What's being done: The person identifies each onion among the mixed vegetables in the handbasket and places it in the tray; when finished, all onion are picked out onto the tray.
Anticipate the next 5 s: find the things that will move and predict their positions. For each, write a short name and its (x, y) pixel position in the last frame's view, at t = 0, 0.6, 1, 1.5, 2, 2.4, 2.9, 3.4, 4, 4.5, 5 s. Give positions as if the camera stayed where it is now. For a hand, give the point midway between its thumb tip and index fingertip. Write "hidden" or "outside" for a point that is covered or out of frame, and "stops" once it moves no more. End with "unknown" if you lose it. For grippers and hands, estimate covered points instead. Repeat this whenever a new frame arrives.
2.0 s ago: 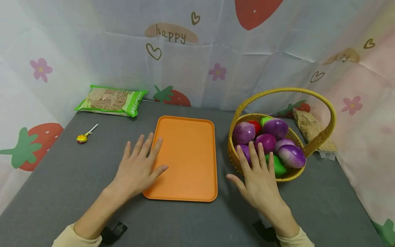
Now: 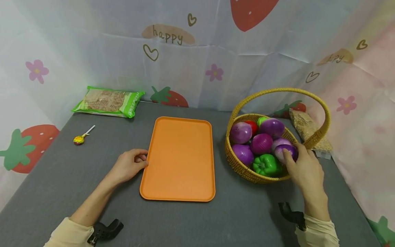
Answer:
dark purple onion: (285, 153) (285, 154) (288, 150) (269, 144) (200, 167) (194, 170) (190, 170) (188, 171) (180, 173) stops
right hand: (281, 144) (281, 148) (282, 146) (263, 145) (199, 166) (193, 168) (189, 167) (189, 167) (223, 145) (253, 137) (250, 144)

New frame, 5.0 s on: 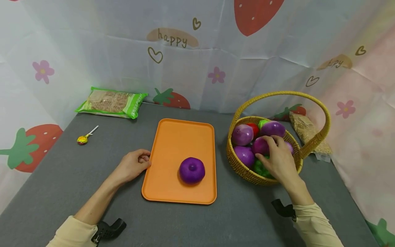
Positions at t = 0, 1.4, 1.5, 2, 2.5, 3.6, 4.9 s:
magenta onion: (262, 146) (242, 153) (237, 157) (217, 174) (208, 181) (201, 177) (203, 177)
purple and white onion: (273, 129) (273, 129) (273, 129) (273, 129) (273, 129) (273, 129) (261, 138)
right hand: (252, 146) (235, 151) (228, 156) (211, 172) (201, 181) (197, 178) (250, 124)

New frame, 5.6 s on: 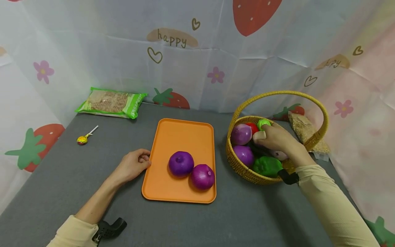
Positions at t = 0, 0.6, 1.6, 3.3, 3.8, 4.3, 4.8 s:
purple and white onion: (262, 138) (262, 138) (228, 175) (203, 183) (202, 181) (199, 177) (198, 175)
right hand: (251, 134) (252, 135) (223, 174) (201, 183) (200, 181) (197, 178) (196, 176)

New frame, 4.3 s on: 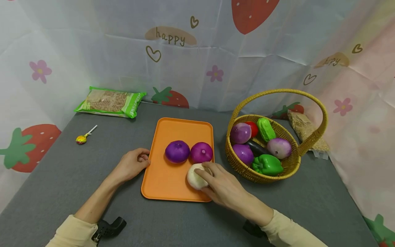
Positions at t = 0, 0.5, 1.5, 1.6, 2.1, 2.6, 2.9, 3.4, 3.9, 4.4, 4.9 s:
purple and white onion: (241, 133) (241, 133) (241, 133) (241, 133) (241, 133) (239, 133) (240, 135) (240, 136) (240, 137) (247, 137) (249, 134)
right hand: (196, 177) (195, 175) (230, 146) (234, 144) (244, 123) (233, 130) (232, 135) (234, 136) (233, 136) (239, 135) (242, 134)

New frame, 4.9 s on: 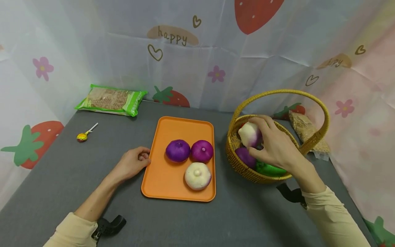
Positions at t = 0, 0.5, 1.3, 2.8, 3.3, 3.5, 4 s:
purple and white onion: (250, 134) (233, 166) (222, 181) (200, 175) (200, 175) (200, 175) (203, 174)
right hand: (242, 135) (226, 164) (217, 178) (199, 173) (199, 173) (199, 173) (203, 169)

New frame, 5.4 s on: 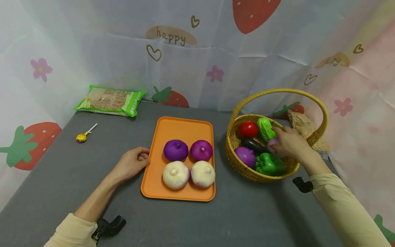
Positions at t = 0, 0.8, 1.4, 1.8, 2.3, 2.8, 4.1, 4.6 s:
light purple onion: (275, 146) (275, 147) (271, 134) (250, 141) (220, 183) (211, 193) (201, 180) (200, 179)
right hand: (264, 135) (266, 144) (261, 132) (240, 139) (213, 182) (202, 191) (200, 182) (199, 180)

